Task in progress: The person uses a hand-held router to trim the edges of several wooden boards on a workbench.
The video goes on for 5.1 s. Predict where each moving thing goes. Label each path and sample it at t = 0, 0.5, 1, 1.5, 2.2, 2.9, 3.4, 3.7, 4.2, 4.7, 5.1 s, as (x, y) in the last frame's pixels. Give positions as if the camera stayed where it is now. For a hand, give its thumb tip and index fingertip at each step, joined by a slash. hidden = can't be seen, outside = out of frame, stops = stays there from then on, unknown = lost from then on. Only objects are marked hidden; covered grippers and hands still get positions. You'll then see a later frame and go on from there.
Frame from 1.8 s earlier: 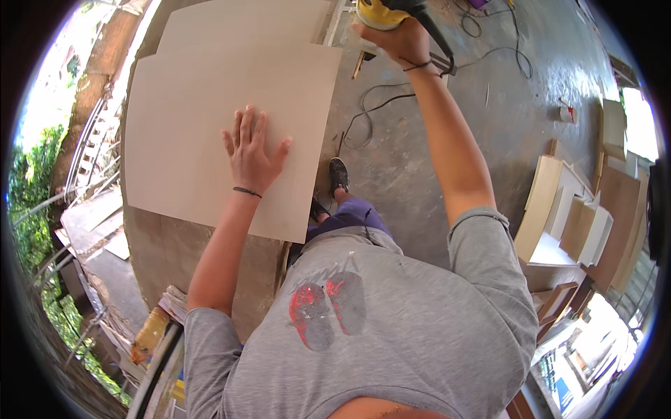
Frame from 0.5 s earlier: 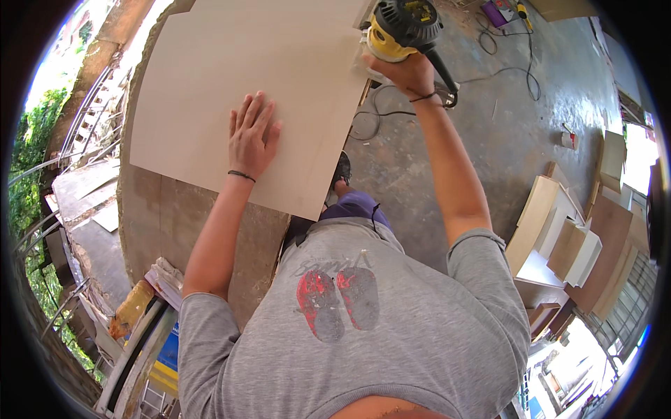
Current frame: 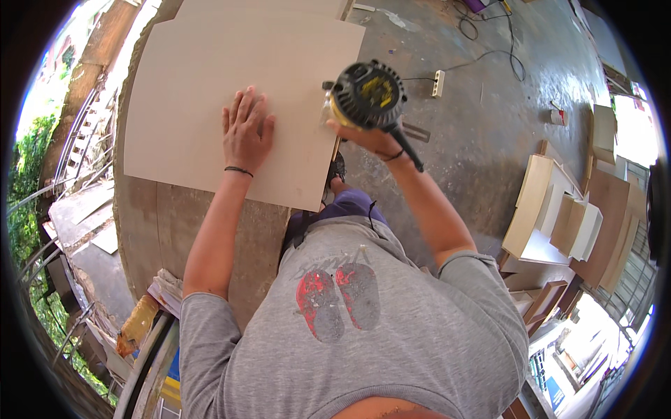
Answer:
yellow and black hand-held router: (365, 96) (330, 228) (369, 240) (420, 235) (456, 226) (452, 242) (446, 215) (411, 198) (393, 170) (354, 152) (364, 136)
large pale wooden board: (237, 111) (237, 111) (237, 111) (233, 98) (243, 104) (239, 135) (236, 134) (235, 126) (237, 140) (235, 149) (236, 146)
left hand: (269, 116)/(263, 96) (271, 106)/(265, 88) (315, 152)/(317, 127) (349, 43)/(346, 28) (299, 204)/(320, 183) (362, 142)/(369, 134) (360, 90)/(360, 80) (166, 107)/(139, 101) (157, 158)/(134, 165) (277, 117)/(243, 93) unknown
right hand: (330, 127)/(338, 105) (319, 227)/(327, 195) (349, 236)/(362, 205) (378, 226)/(418, 201) (410, 215)/(442, 196) (410, 230)/(443, 215) (398, 209)/(427, 192) (361, 199)/(386, 172) (344, 176)/(354, 157) (320, 164)/(325, 151) (324, 151)/(331, 132)

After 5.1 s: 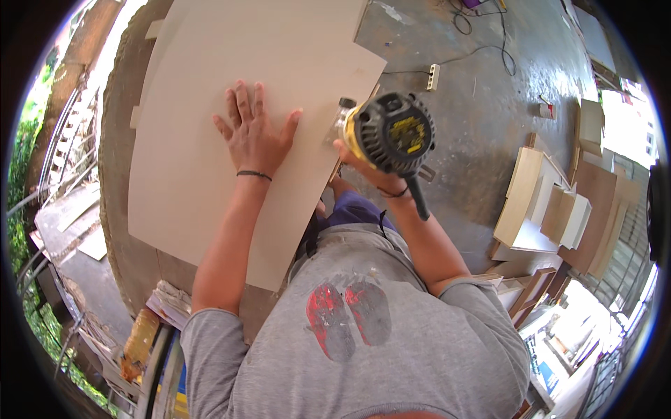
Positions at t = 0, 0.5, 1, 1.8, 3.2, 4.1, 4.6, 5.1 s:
yellow and black hand-held router: (388, 132) (414, 64) (424, 26) (519, 103) (486, 150) (409, 120) (431, 44) (492, 61)
large pale wooden board: (247, 140) (249, 136) (249, 136) (244, 136) (263, 113) (251, 120) (250, 120) (245, 120)
right hand: (344, 146)/(353, 127) (364, 89)/(383, 62) (383, 49)/(404, 32) (480, 98)/(511, 85) (442, 138)/(469, 117) (354, 125)/(376, 92) (382, 66)/(402, 41) (451, 59)/(475, 46)

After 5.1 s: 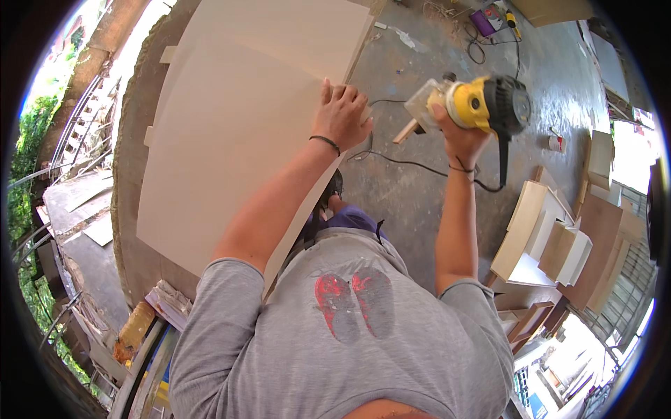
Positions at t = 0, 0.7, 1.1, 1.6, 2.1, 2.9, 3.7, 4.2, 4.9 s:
yellow and black hand-held router: (480, 105) (508, 176) (499, 174) (491, 194) (493, 209) (500, 219) (478, 192) (402, 159) (399, 186)
large pale wooden board: (243, 152) (234, 128) (235, 124) (232, 117) (238, 104) (263, 87) (250, 95) (252, 109) (262, 91)
left hand: (369, 119)/(362, 103) (323, 246)/(320, 236) (206, 207)/(188, 216) (182, 186)/(170, 193) (168, 143)/(151, 159) (199, 69)/(178, 73) (320, 166)/(322, 132) (256, 187)/(232, 152) (260, 152)/(223, 122)
right hand: (437, 104)/(465, 89) (476, 165)/(510, 157) (461, 166)/(495, 153) (455, 188)/(486, 177) (462, 201)/(492, 191) (464, 211)/(493, 200) (439, 190)/(459, 175) (358, 187)/(371, 161) (354, 208)/(373, 181)

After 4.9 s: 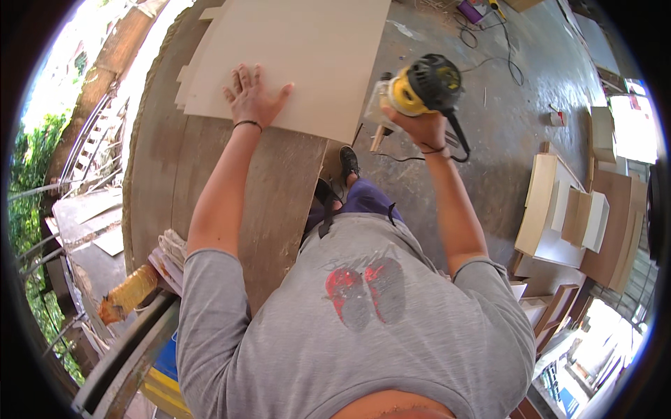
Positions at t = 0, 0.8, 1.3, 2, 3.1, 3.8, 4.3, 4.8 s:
yellow and black hand-held router: (421, 88) (382, 77) (381, 86) (384, 89) (381, 60) (385, 23) outside outside
right hand: (384, 113)/(398, 90) (351, 108)/(357, 86) (346, 117)/(355, 94) (345, 124)/(355, 100) (350, 92)/(361, 69) (359, 52)/(370, 34) (367, 25)/(377, 9) (373, 0)/outside

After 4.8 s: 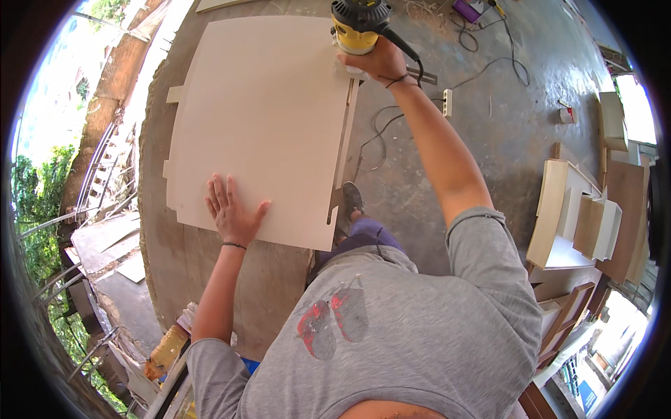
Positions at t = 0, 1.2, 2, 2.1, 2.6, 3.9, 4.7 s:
yellow and black hand-held router: (359, 21) outside (422, 4) outside (370, 1) (350, 158) (373, 195)
thin pale offcut strip: (347, 141) (347, 141) (422, 189) (412, 188) (390, 184) stops
left hand: (266, 202)/(228, 175) (264, 213)/(225, 186) (407, 199)/(400, 177) (363, 187)/(350, 163) (261, 188)/(236, 171) (268, 163)/(239, 147) (273, 158)/(241, 142)
right hand: (340, 56)/(352, 32) (364, 8)/outside (391, 28)/(402, 11) (377, 29)/(386, 13) (350, 32)/(360, 15) (324, 193)/(327, 168) (336, 222)/(343, 192)

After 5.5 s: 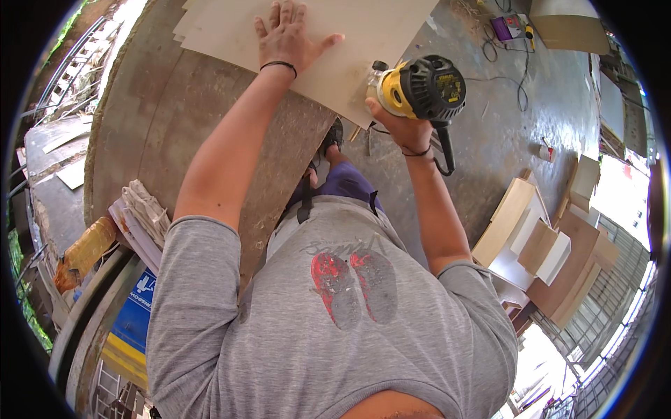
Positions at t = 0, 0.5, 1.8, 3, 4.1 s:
yellow and black hand-held router: (420, 89) (413, 99) (442, 118) (418, 96) (406, 116)
right hand: (366, 107)/(387, 79) (359, 118)/(378, 88) (391, 125)/(413, 103) (363, 111)/(387, 85) (351, 132)/(366, 108)

